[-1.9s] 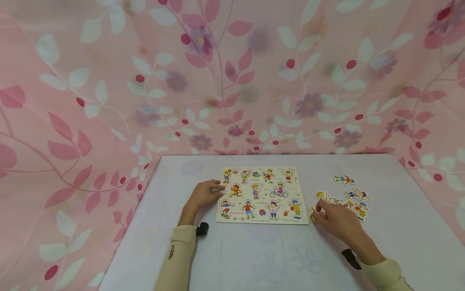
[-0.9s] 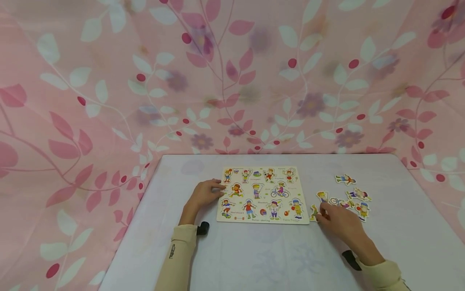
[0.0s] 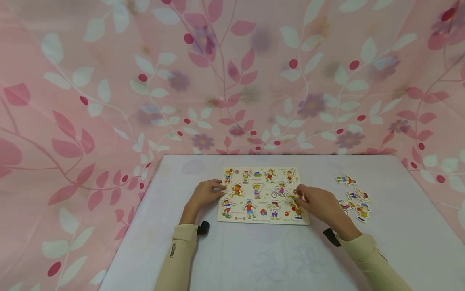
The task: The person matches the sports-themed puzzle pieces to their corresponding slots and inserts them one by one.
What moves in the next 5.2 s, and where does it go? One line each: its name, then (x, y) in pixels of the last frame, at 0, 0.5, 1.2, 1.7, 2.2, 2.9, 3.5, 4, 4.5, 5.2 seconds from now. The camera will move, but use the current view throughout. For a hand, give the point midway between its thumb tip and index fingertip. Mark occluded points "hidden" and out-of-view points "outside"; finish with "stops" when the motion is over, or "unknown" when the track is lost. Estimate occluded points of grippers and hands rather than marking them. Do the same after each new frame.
running child puzzle piece: (292, 200) (267, 190) (243, 190) (237, 192) stops
right hand: (296, 199) (269, 190) (245, 188) (237, 190) (235, 190) (236, 190) (235, 190) (234, 190) (236, 191) (243, 188)

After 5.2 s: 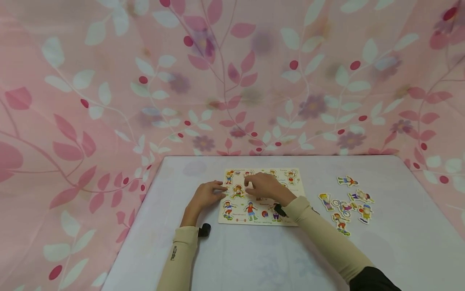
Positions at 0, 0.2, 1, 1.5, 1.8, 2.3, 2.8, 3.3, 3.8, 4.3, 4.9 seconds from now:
golfing child puzzle piece: (325, 201) (325, 201) (325, 201) (325, 201) (325, 201) (325, 201) (326, 200) (324, 198) (308, 192) (289, 189) (268, 188)
right hand: (244, 190) (253, 190) (279, 194) (299, 195) (308, 196) (323, 203) (326, 205) (325, 201) (308, 194) (288, 191) (267, 190)

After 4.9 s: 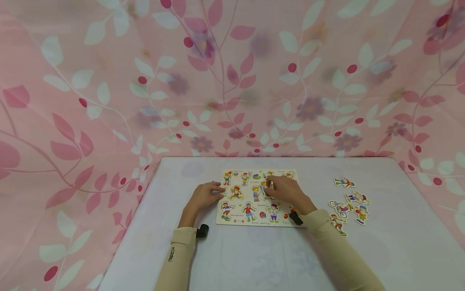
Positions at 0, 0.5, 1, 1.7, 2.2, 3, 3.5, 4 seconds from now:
golfing child puzzle piece: (266, 189) (258, 192) stops
right hand: (265, 191) (257, 193) (255, 194) (255, 195) (267, 188) (293, 188) (310, 192) (327, 201)

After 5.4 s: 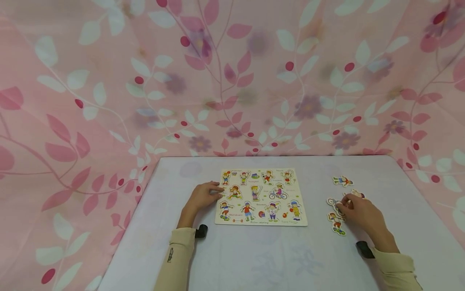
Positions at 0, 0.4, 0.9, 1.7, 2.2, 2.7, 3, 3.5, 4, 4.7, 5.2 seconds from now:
cycling child puzzle piece: (337, 206) (329, 202) (310, 199) (284, 192) (278, 192) stops
right hand: (340, 209) (331, 205) (312, 200) (285, 193) (278, 194) (277, 194) (278, 194) (291, 192) (311, 197) (329, 213) (335, 224)

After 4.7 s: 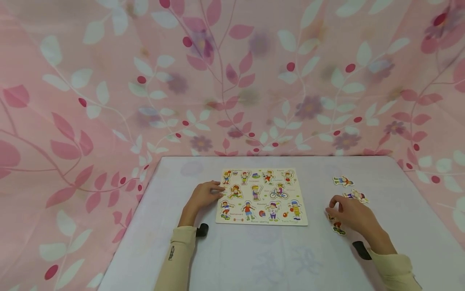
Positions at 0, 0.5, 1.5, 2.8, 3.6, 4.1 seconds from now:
skateboarding child puzzle piece: (336, 224) (336, 224) (325, 218) (269, 201) (242, 205) (227, 209)
right hand: (329, 213) (335, 224) (324, 218) (267, 201) (238, 204) (227, 207)

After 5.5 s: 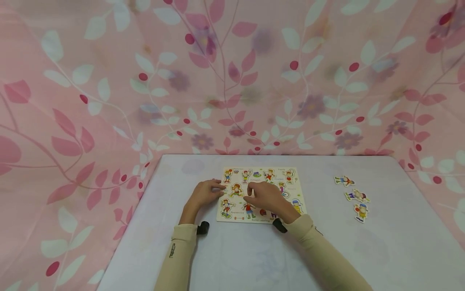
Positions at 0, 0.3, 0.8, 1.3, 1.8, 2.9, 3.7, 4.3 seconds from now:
right hand: (246, 199) (255, 201) (271, 202) (294, 199) (319, 193) (342, 184) (346, 182) (339, 183)

